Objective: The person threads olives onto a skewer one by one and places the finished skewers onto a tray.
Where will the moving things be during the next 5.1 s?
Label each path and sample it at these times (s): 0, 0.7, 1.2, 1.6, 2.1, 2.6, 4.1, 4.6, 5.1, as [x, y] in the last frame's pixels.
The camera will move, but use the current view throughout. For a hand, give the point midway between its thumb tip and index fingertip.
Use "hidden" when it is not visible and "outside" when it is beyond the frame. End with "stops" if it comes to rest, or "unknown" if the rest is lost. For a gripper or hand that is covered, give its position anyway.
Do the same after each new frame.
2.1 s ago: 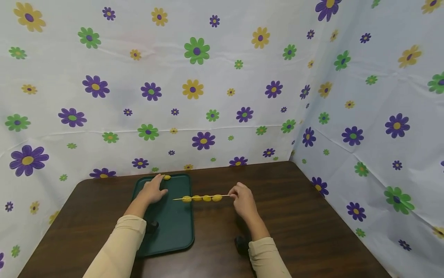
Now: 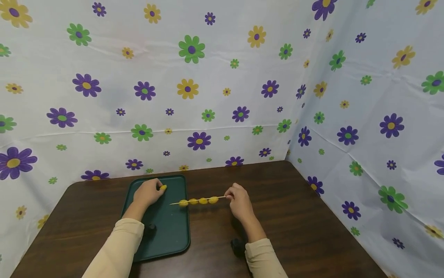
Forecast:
yellow-green olive: [163, 188] [161, 192] [162, 199] [163, 200] [164, 202] stops
left hand: [160, 191] [156, 196] [158, 202] [159, 205] [160, 206] [160, 206] stops

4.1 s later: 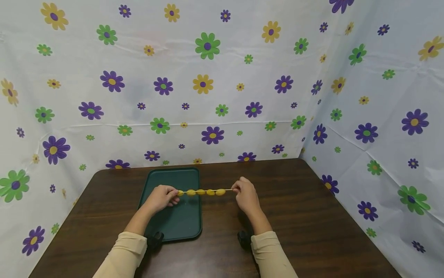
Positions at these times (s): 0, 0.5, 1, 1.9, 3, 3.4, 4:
wooden skewer with olives: [206, 192] [206, 192] [205, 192] [205, 192] [200, 196] [201, 188] [188, 187]
yellow-green olive: [180, 193] [180, 193] [181, 193] [180, 191] [176, 190] [184, 178] [175, 177]
left hand: [177, 196] [176, 196] [177, 197] [181, 195] [172, 197] [159, 197] [151, 202]
right hand: [233, 192] [232, 191] [232, 191] [232, 192] [226, 204] [220, 201] [201, 200]

